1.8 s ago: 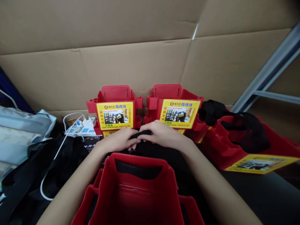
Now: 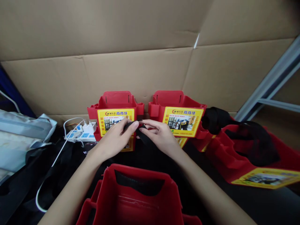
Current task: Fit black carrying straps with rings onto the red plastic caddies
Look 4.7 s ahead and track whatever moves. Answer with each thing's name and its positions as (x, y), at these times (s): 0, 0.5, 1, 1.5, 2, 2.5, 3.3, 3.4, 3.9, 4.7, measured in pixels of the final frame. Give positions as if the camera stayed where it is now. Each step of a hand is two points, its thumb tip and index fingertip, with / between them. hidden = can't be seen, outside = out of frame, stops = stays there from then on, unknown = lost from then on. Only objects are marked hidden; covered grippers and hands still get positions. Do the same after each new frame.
black strap with metal rings: (140, 128) (140, 129) (140, 128) (140, 128) (139, 131) (140, 130) (141, 132) (143, 132) (142, 132) (145, 132)
left hand: (134, 122)/(136, 126) (141, 128)/(137, 131) (139, 126)/(133, 127) (140, 129)/(132, 128) (139, 129)/(131, 129) (142, 130)/(137, 122) (141, 131)/(145, 131) (141, 132)/(144, 132) (140, 129)/(142, 129) (141, 131)/(143, 131)
right hand: (141, 129)/(138, 120) (144, 126)/(141, 117) (145, 129)/(141, 119) (145, 126)/(143, 123) (143, 129)/(142, 127) (141, 130)/(143, 126) (146, 130)/(148, 126) (146, 133)/(145, 125) (146, 130)/(140, 126) (147, 129)/(149, 127)

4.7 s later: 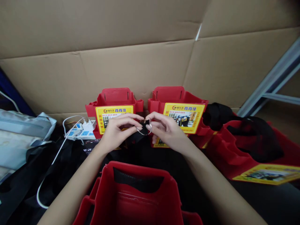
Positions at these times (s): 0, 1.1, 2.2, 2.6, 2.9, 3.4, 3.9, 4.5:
black strap with metal rings: (143, 129) (144, 132) (142, 140) (142, 142) (141, 142) (143, 138) (144, 139) (142, 130)
left hand: (140, 127)/(142, 128) (139, 139)/(131, 137) (142, 139)/(139, 132) (141, 136)/(129, 135) (140, 134)/(128, 134) (140, 133)/(134, 128) (147, 137)/(140, 134) (127, 125)/(122, 125)
right hand: (145, 126)/(148, 123) (163, 116)/(167, 114) (141, 139)/(139, 139) (140, 138)/(138, 137) (140, 136)/(131, 130) (142, 132)/(137, 125) (138, 133)/(143, 130) (149, 129)/(142, 121)

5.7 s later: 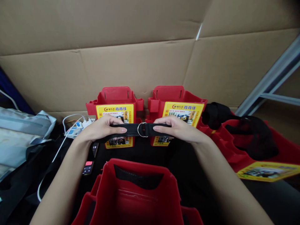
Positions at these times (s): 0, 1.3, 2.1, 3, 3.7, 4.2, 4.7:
red plastic caddy with yellow label: (139, 196) (139, 196) (137, 209) (153, 223) outside (154, 223) (147, 201)
black strap with metal rings: (142, 130) (111, 179) (119, 165) (120, 171) (143, 176) (142, 182) (139, 177)
left hand: (129, 132)/(128, 134) (90, 146)/(91, 142) (111, 137)/(112, 136) (111, 137)/(111, 136) (125, 163)/(157, 154) (121, 187)/(139, 173) (127, 203)/(126, 209)
right hand: (152, 129)/(151, 133) outside (158, 167)/(145, 162) (170, 171)/(151, 159) (159, 138)/(152, 140) (162, 179)/(152, 175) (153, 192)/(152, 194)

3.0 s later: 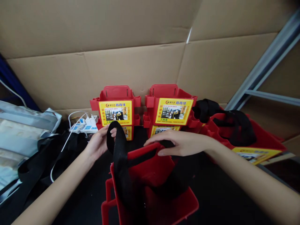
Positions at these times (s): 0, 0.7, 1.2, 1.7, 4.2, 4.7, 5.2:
red plastic caddy with yellow label: (148, 191) (150, 194) (148, 190) (144, 179) (224, 94) (229, 98) (221, 101)
black strap with metal rings: (121, 156) (139, 155) (139, 161) (137, 161) (229, 75) (233, 81) (225, 85)
left hand: (113, 129)/(113, 127) (125, 145)/(150, 137) (122, 165)/(137, 155) (127, 178)/(126, 184) unknown
right hand: (161, 152)/(147, 145) (153, 126)/(147, 129) (154, 156)/(147, 155) (148, 170)/(147, 172) (239, 93)/(229, 89) (244, 97)/(235, 94) (234, 103)/(228, 97)

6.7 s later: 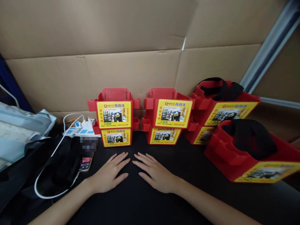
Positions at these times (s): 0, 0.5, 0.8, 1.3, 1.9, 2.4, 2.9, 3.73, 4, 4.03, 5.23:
red plastic caddy with yellow label: (169, 109) (169, 109) (168, 108) (172, 124) (139, 170) (135, 177) stops
black strap with metal rings: hidden hidden hidden hidden (70, 147) (68, 112) (121, 108) (183, 70) (143, 104) (138, 104) (184, 153)
left hand: (127, 175)/(132, 159) (126, 174)/(131, 160) (126, 174)/(131, 160) (125, 173)/(131, 160) (85, 153)/(78, 149) (69, 87)/(67, 91) (104, 134)/(92, 112) (55, 146)/(61, 140) (95, 145)/(101, 138) (93, 145)/(100, 140) (54, 166)/(58, 158)
right hand: (140, 173)/(132, 162) (150, 149)/(146, 134) (172, 105)/(172, 100) (177, 139)/(176, 131) (147, 196)/(132, 194) (130, 159)/(126, 131) (123, 94)/(127, 103) (230, 47)/(223, 50) (142, 95)/(140, 102) (138, 102)/(136, 107) (161, 150)/(158, 147)

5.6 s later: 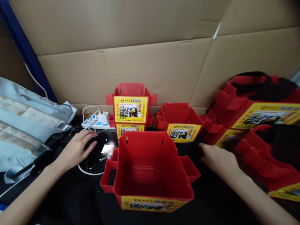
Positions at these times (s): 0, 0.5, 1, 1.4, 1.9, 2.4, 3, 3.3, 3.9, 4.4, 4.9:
black strap with metal rings: (197, 153) (188, 154) (186, 155) (187, 155) (186, 155) (187, 156) (186, 156) (187, 156) (186, 155) (186, 156) (199, 107)
left hand: (93, 144)/(96, 136) (85, 140)/(93, 137) (96, 140)/(99, 134) (96, 141)/(102, 136) (95, 137)/(93, 134) (86, 139)/(96, 135) (87, 140)/(97, 136) (85, 139)/(94, 135) (84, 147)/(99, 140) (89, 144)/(99, 134) (155, 125)/(161, 107)
right hand: (204, 153)/(199, 149) (194, 157)/(189, 149) (195, 157)/(188, 149) (195, 157)/(189, 149) (195, 158)/(187, 149) (196, 159)/(188, 149) (194, 158)/(187, 149) (194, 159)/(187, 150) (195, 158)/(187, 149) (195, 159)/(187, 150) (198, 112)/(200, 107)

